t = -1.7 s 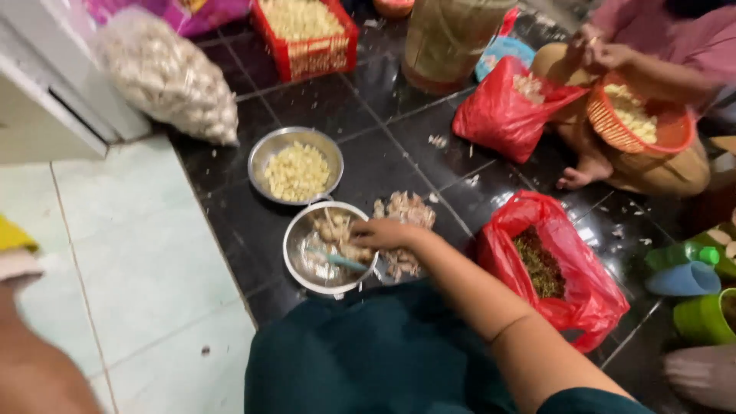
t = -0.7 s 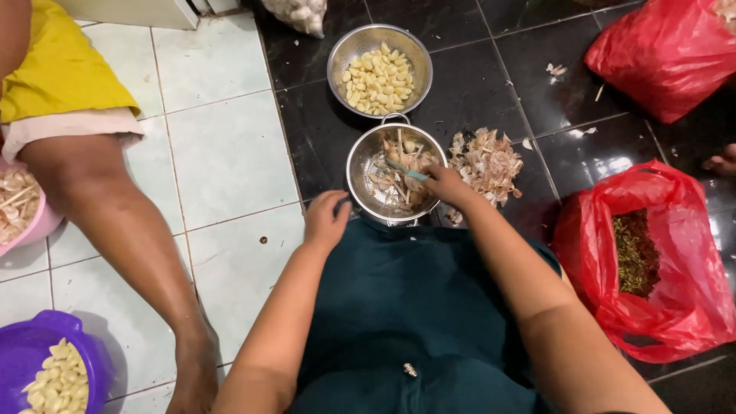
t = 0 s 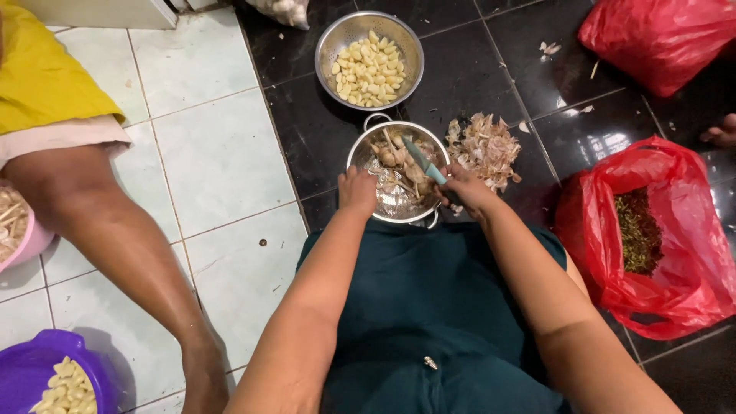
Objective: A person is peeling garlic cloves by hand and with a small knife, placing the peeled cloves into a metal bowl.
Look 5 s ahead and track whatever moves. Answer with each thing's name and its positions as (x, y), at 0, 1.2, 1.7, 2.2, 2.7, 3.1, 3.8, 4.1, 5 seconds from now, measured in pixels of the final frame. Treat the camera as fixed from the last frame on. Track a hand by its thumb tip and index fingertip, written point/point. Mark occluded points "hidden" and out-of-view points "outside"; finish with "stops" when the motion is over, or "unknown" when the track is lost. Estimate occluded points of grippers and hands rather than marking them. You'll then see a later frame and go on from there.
small knife with teal handle: (419, 156) (434, 173) (431, 178) (412, 177) (392, 175) (390, 174) (393, 174) (392, 171) (386, 182)
left hand: (372, 190)/(374, 185) (381, 186)/(385, 182) (389, 192)/(389, 188) (385, 183)/(381, 176) (388, 189)/(383, 178) (390, 189)/(384, 178) (389, 186)/(384, 178) stops
right hand: (440, 184)/(440, 174) (429, 182)/(429, 169) (426, 189)/(426, 175) (420, 186)/(416, 174) (411, 192)/(401, 179) (407, 190)/(398, 177) (409, 189)/(398, 178) (409, 189)/(398, 178) (402, 196)/(393, 178)

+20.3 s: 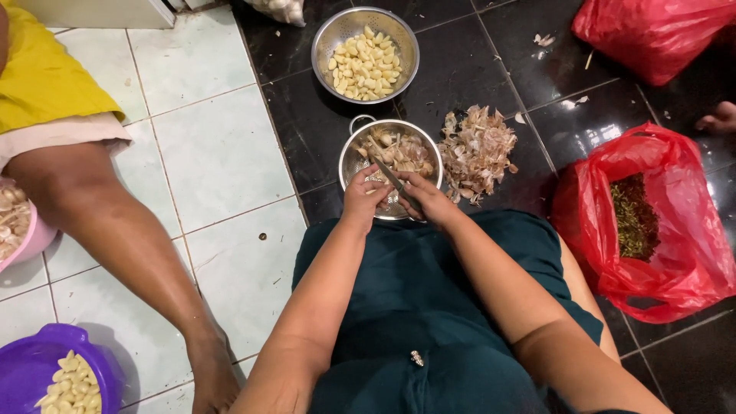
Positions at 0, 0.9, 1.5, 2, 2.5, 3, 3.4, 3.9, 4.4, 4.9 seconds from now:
small knife with teal handle: (390, 176) (393, 170) (389, 172) (385, 168) (383, 166) (382, 173) (404, 158) (511, 133) (512, 144) (514, 137)
garlic clove: (382, 181) (382, 181) (382, 182) (384, 179) (385, 179) (384, 182) (377, 184) (366, 188) hidden hidden
left hand: (390, 186)/(379, 166) (387, 182)/(382, 180) (385, 183)/(378, 181) (384, 180)/(377, 179) (384, 181)/(380, 177) (386, 185)/(381, 181) (380, 182)/(382, 171) (340, 165)/(368, 171) (310, 61)/(329, 59) (415, 154)/(417, 148)
right hand: (409, 183)/(396, 173) (411, 179)/(402, 172) (406, 185)/(394, 178) (405, 184)/(393, 177) (404, 183)/(396, 181) (401, 188)/(391, 183) (420, 169)/(411, 164) (496, 148)/(504, 149) stops

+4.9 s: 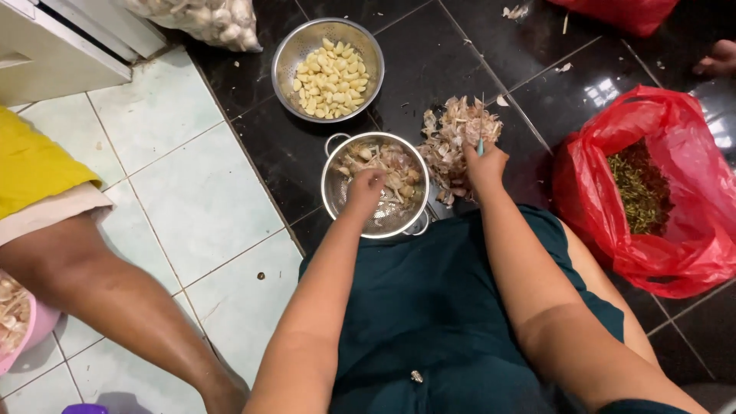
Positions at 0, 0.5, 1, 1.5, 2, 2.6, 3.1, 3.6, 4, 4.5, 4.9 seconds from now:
small knife with teal handle: (481, 141) (479, 141) (408, 176) (388, 180) (391, 168) (405, 157) (407, 155) (381, 171) (381, 184) (380, 176) (384, 176)
unpeeled garlic piece with stalk: hidden hidden (373, 192) (378, 202) (372, 199) (373, 201) (376, 201) (367, 198) (371, 203) (375, 208) (367, 205)
left hand: (383, 177)/(385, 171) (391, 212)/(392, 195) (378, 191)/(373, 181) (373, 195)/(375, 188) (376, 204)/(370, 192) (375, 207)/(371, 193) (376, 208)/(372, 193) (374, 208)/(367, 194) (372, 211)/(370, 197) (366, 209)/(367, 198) (360, 206)/(359, 196)
right hand: (466, 151)/(472, 156) (463, 151)/(466, 157) (395, 193)/(400, 175) (378, 199)/(380, 193) (380, 189)/(383, 189) (389, 180)/(393, 181) (389, 178)/(395, 180) (371, 207)/(379, 188) (373, 207)/(374, 180) (387, 200)/(384, 182) (387, 204)/(387, 183)

